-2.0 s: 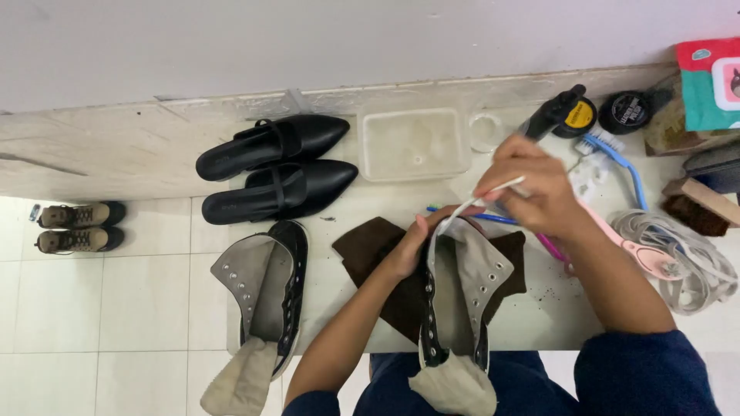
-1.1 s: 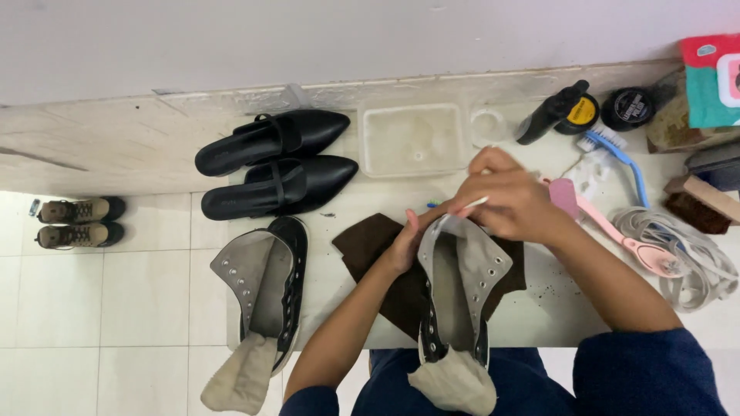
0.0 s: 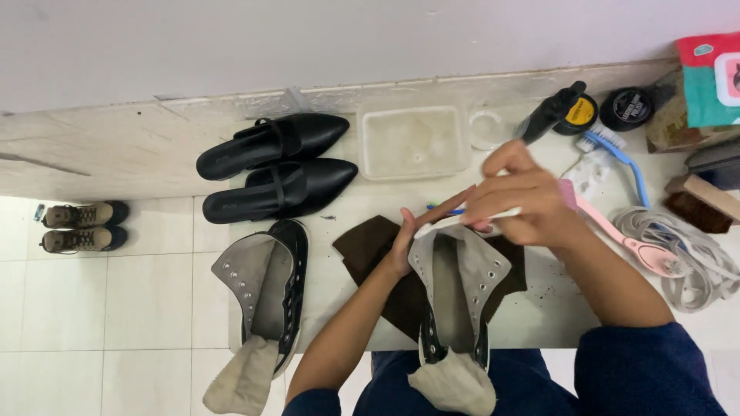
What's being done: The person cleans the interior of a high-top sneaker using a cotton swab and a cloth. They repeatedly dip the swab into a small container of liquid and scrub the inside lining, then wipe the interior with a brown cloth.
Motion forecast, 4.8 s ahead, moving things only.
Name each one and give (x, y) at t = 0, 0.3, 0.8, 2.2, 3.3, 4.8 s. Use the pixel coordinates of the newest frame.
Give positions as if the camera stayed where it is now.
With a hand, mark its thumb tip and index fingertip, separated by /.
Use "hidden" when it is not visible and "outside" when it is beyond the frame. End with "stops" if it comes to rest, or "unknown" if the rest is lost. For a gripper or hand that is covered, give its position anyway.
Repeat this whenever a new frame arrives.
white toothbrush: (468, 221) (454, 224) (451, 223) (535, 159) (470, 236) (468, 240)
left hand: (402, 203)/(476, 188) (402, 204)/(468, 200) (402, 208)/(462, 228) (406, 219)/(476, 204) (406, 210)/(476, 193) (435, 208)/(471, 207)
right hand: (476, 209)/(466, 226) (458, 217)/(454, 229) (444, 220)/(442, 230) (559, 142)/(544, 153) (473, 221)/(462, 237) (460, 221)/(463, 239)

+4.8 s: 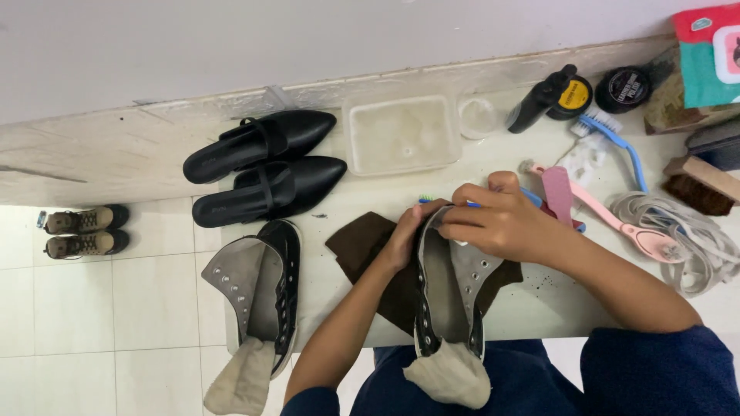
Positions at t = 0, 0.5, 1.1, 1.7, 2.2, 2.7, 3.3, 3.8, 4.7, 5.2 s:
white toothbrush: (456, 237) (451, 255) (456, 272) (457, 248) (448, 240) (448, 233) (440, 243) (444, 241) (434, 237) (443, 238)
left hand: (423, 203)/(461, 200) (413, 200)/(462, 203) (401, 202)/(467, 208) (393, 203)/(461, 204) (397, 204)/(459, 208) (397, 202)/(458, 208) (404, 202)/(462, 203) (397, 200)/(464, 203) (404, 205)/(449, 219) (395, 202)/(456, 215)
right hand: (446, 218)/(451, 236) (436, 247)/(436, 256) (452, 277)/(456, 277) (460, 239)/(451, 249) (449, 210)/(446, 238) (455, 209)/(438, 233) (443, 216)/(438, 241) (447, 222)/(434, 237) (438, 205)/(431, 239) (437, 224)/(434, 244)

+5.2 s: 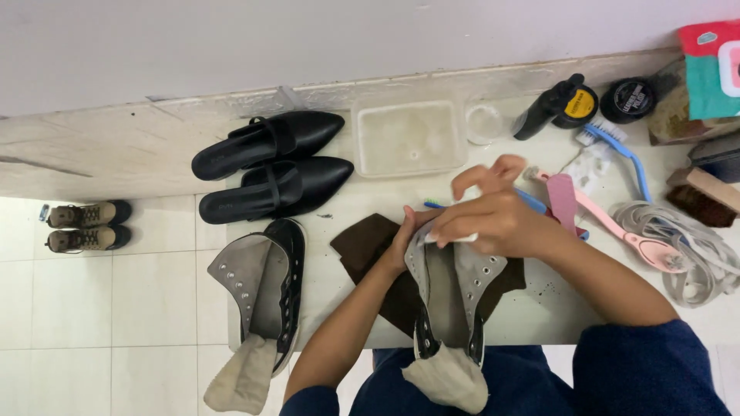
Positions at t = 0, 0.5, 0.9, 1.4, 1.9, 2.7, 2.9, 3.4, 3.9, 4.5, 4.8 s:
white toothbrush: (451, 238) (452, 239) (438, 256) (453, 238) (447, 248) (439, 250) (458, 232) (447, 236) (443, 244) (453, 234) (455, 230)
left hand: (402, 203)/(462, 218) (401, 202)/(465, 209) (407, 200)/(465, 212) (401, 199)/(471, 213) (404, 204)/(463, 204) (404, 201)/(464, 205) (407, 203)/(462, 213) (404, 202)/(460, 218) (407, 202)/(462, 205) stops
right hand: (446, 224)/(441, 244) (454, 224)/(445, 246) (428, 236)/(429, 258) (451, 220)/(446, 242) (444, 223)/(436, 245) (434, 226)/(440, 250) (455, 209)/(450, 236) (447, 215)/(441, 234) (443, 221)/(431, 242) (460, 212)/(445, 235) (461, 203)/(444, 233)

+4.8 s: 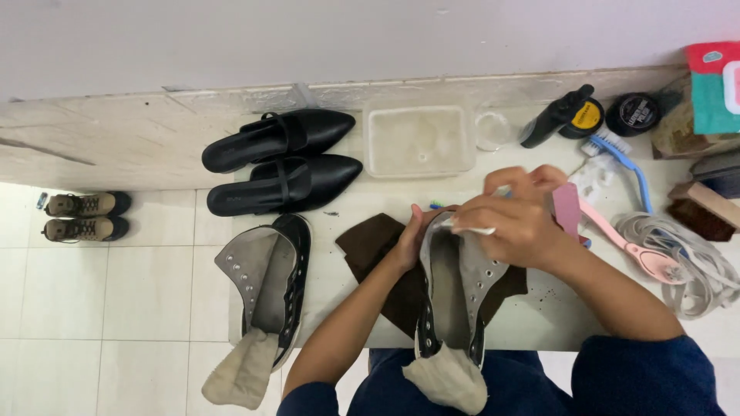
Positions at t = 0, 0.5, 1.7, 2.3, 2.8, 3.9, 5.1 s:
white toothbrush: (467, 229) (454, 236) (464, 229) (469, 220) (450, 247) (485, 219) (459, 244)
right hand: (474, 203)/(455, 231) (456, 217)/(444, 235) (464, 210)/(454, 230) (472, 203)/(462, 220) (450, 226)/(450, 248) (472, 206)/(469, 224) (468, 225)/(455, 250)

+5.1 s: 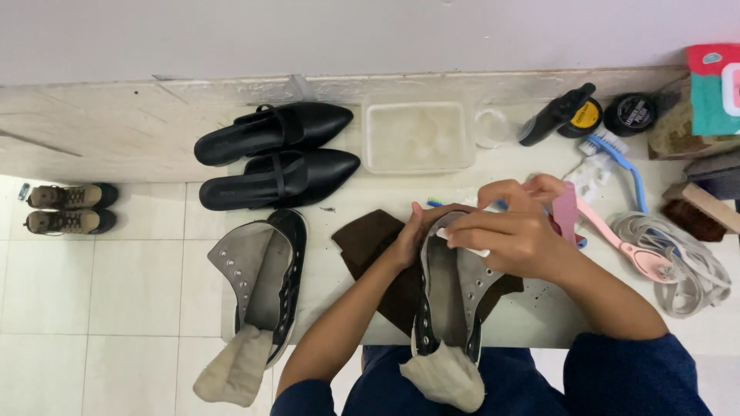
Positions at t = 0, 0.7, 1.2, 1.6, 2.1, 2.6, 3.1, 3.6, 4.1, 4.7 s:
white toothbrush: (462, 243) (452, 260) (460, 254) (458, 251) (458, 247) (462, 132) (522, 96) (521, 112) (511, 251) (503, 257)
left hand: (411, 197)/(476, 205) (413, 198)/(475, 209) (413, 199)/(479, 207) (416, 199)/(475, 205) (416, 197)/(481, 202) (418, 206)/(485, 218) (417, 205)/(485, 218) (417, 205)/(484, 218) (421, 204)/(478, 209) (422, 205)/(485, 212)
right hand: (472, 223)/(458, 249) (451, 248)/(449, 260) (468, 238)/(451, 255) (467, 233)/(452, 253) (461, 225)/(448, 244) (462, 123)/(463, 129) (535, 83)/(532, 94) (530, 103)/(528, 115) (507, 248)/(510, 252) (504, 244)/(508, 264)

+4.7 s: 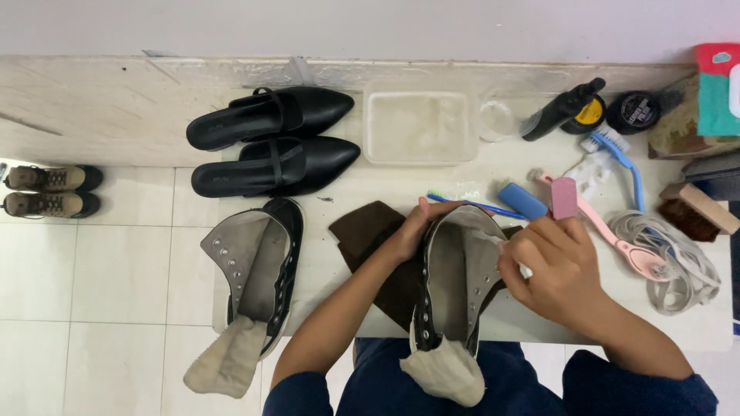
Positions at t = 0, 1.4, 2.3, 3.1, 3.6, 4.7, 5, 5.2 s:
white toothbrush: (506, 252) (485, 251) (474, 241) (485, 231) (493, 235) (474, 257) (481, 248) (484, 249)
right hand: (508, 239)/(511, 260) (490, 231)/(489, 252) (482, 229)/(486, 248) (494, 222)/(502, 240) (491, 227)/(497, 239) (471, 251)/(477, 263) (482, 240)/(487, 253) (488, 240)/(494, 253)

